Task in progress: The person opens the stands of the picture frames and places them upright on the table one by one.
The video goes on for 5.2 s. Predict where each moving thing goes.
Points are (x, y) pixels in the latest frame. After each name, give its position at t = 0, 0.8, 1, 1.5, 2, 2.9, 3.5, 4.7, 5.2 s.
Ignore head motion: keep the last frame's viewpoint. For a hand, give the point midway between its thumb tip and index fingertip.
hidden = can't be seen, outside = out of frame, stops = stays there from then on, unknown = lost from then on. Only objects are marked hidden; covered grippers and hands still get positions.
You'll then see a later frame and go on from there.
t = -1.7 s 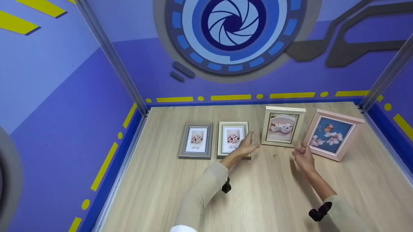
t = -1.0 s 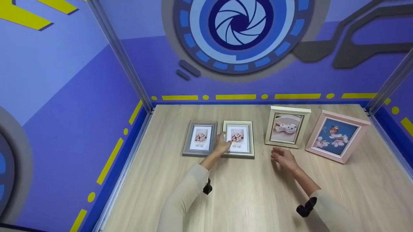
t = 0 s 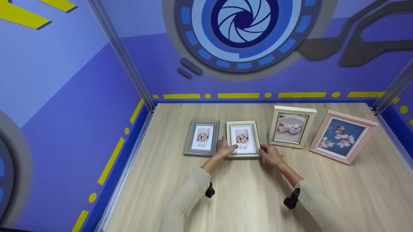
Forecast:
gold picture frame with bouquet photo: (243, 139) (246, 141) (247, 143) (247, 142) (245, 142) (252, 141) (257, 141) (266, 141) (264, 140)
left hand: (233, 143) (234, 147) (233, 151) (232, 148) (233, 147) (246, 148) (257, 146) (264, 155) (260, 154)

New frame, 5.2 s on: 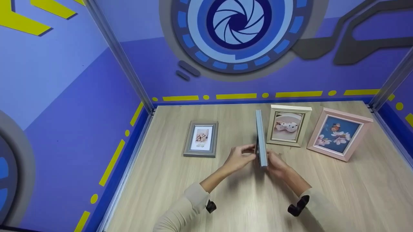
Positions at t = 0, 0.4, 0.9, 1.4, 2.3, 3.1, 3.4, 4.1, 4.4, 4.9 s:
gold picture frame with bouquet photo: (261, 139) (265, 139) (263, 140) (258, 140) (250, 142) (245, 137) (245, 133) (244, 123) stops
left hand: (257, 152) (253, 151) (250, 149) (249, 145) (240, 145) (232, 140) (232, 135) (230, 126) stops
right hand: (262, 156) (265, 153) (264, 155) (262, 154) (265, 146) (265, 141) (265, 137) (261, 130) stops

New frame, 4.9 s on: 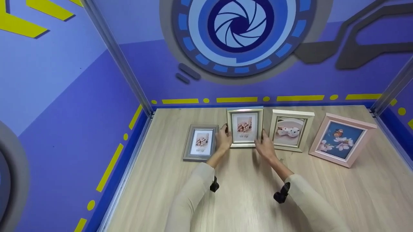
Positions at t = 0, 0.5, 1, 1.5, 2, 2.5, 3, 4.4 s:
left hand: (232, 131) (231, 132) (220, 135) (192, 145) (189, 149) (190, 151) (191, 155) (187, 144)
right hand: (262, 137) (263, 139) (248, 151) (234, 159) (224, 158) (218, 159) (221, 154) (222, 146)

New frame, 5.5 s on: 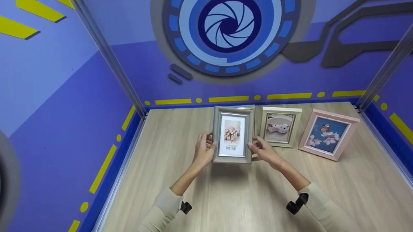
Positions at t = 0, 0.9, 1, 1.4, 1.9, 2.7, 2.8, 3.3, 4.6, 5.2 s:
gray picture frame with bouquet photo: (232, 135) (248, 145) (249, 145) (254, 146) (260, 148) (258, 151) (257, 151) (263, 153) (266, 151) (262, 149)
left hand: (216, 140) (246, 150) (247, 150) (252, 152) (257, 162) (256, 166) (255, 166) (251, 165) (248, 159) (255, 156)
right hand: (251, 145) (257, 154) (256, 155) (255, 158) (255, 163) (255, 162) (255, 162) (256, 161) stops

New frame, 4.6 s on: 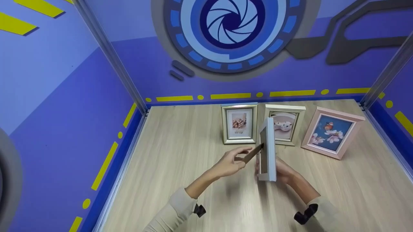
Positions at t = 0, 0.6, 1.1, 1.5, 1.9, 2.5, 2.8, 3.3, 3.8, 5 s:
gray picture frame with bouquet photo: (268, 150) (264, 147) (258, 146) (257, 147) (252, 148) (249, 144) (242, 144) (224, 143) (210, 143) (203, 131)
left hand: (250, 158) (257, 155) (257, 154) (253, 155) (246, 154) (238, 153) (229, 151) (212, 152) (199, 151) (192, 139)
right hand: (261, 160) (260, 157) (264, 151) (264, 151) (265, 150) (267, 144) (261, 144) (244, 143) (231, 142) (222, 137)

